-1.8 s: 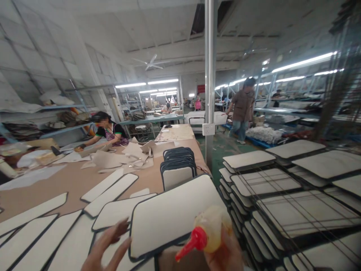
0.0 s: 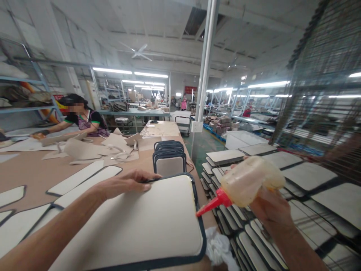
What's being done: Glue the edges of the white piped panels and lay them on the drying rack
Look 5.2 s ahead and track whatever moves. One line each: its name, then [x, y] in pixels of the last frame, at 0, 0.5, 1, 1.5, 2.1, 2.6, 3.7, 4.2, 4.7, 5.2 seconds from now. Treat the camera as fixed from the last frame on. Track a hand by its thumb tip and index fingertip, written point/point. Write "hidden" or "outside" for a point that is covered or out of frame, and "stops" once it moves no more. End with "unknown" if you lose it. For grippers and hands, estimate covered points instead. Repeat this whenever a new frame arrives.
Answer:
glue squeeze bottle with red nozzle: [247, 182] [256, 189] [260, 193] [242, 191] [217, 187] [207, 189] [201, 213] [205, 167] [212, 173] [215, 169]
white panel with dark piping: [141, 228] [142, 227] [150, 213] [156, 211] [151, 209] [146, 207] [143, 196] [156, 199] [164, 199] [164, 193]
left hand: [153, 188]/[166, 182] [155, 187]/[166, 183] [155, 184]/[164, 176] [159, 183]/[163, 174] [153, 175]/[156, 169] [149, 171]/[152, 168] [139, 167]/[141, 162] [153, 177]/[157, 169] [160, 181]/[163, 168] [157, 180]/[159, 167]
right hand: [256, 183]/[250, 163] [267, 189]/[254, 167] [262, 194]/[272, 177] [244, 193]/[256, 180] [217, 188]/[228, 175] [208, 189]/[217, 178] [204, 206]/[206, 189] [207, 168]/[218, 156] [211, 178]/[221, 166] [217, 173]/[224, 164]

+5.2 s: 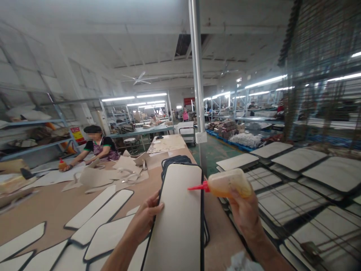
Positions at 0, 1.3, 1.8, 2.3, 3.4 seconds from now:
glue squeeze bottle with red nozzle: [227, 184] hidden [209, 191] [347, 251] hidden
white panel with dark piping: [178, 218] [171, 222] [168, 223] [207, 209] [303, 239]
left hand: [168, 204]/[168, 188] [165, 204]/[166, 189] [158, 209]/[155, 193] [195, 203]/[189, 191] [288, 212]/[290, 204]

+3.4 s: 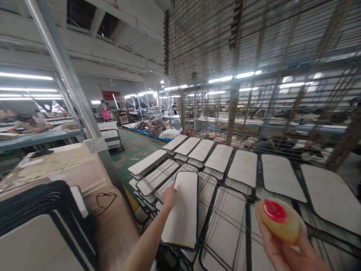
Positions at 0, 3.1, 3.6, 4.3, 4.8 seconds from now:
glue squeeze bottle with red nozzle: [279, 220] hidden hidden [120, 190] [3, 202]
white panel with dark piping: [182, 209] [65, 199] stops
white panel with dark piping: hidden [28, 265] [28, 265] outside outside
left hand: [174, 194]/[177, 185] [139, 182]/[135, 180] outside outside outside

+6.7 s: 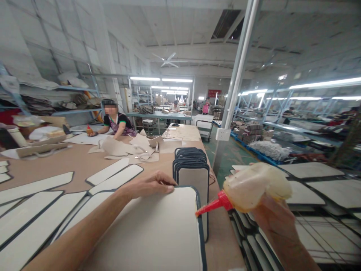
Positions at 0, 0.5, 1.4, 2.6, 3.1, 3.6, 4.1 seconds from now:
glue squeeze bottle with red nozzle: [253, 187] [251, 197] [261, 202] [235, 190] [228, 198] [224, 204] [224, 208]
white panel with dark piping: [144, 232] [142, 231] [146, 222] [164, 220] [159, 229] [159, 224] [160, 214]
left hand: [177, 190]/[175, 199] [172, 188]/[171, 196] [167, 176]/[169, 178] [167, 174]/[163, 177] [160, 174]/[155, 178] [156, 172]/[151, 175] [150, 172]/[148, 173]
right hand: [261, 189]/[256, 166] [259, 197]/[254, 173] [262, 204]/[271, 185] [238, 190]/[242, 178] [230, 198]/[232, 181] [229, 205]/[230, 183] [228, 212]/[228, 189]

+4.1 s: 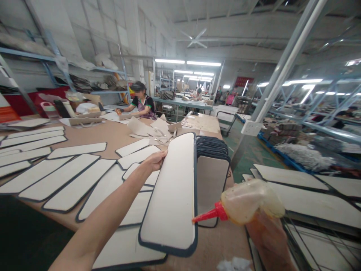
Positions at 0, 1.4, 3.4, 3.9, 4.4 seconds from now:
glue squeeze bottle with red nozzle: [248, 202] hidden [221, 190] [227, 205] [283, 191]
white panel with dark piping: [174, 192] [175, 172] [192, 173] hidden hidden
left hand: [170, 153]/[169, 153] [153, 152]/[157, 149] unknown

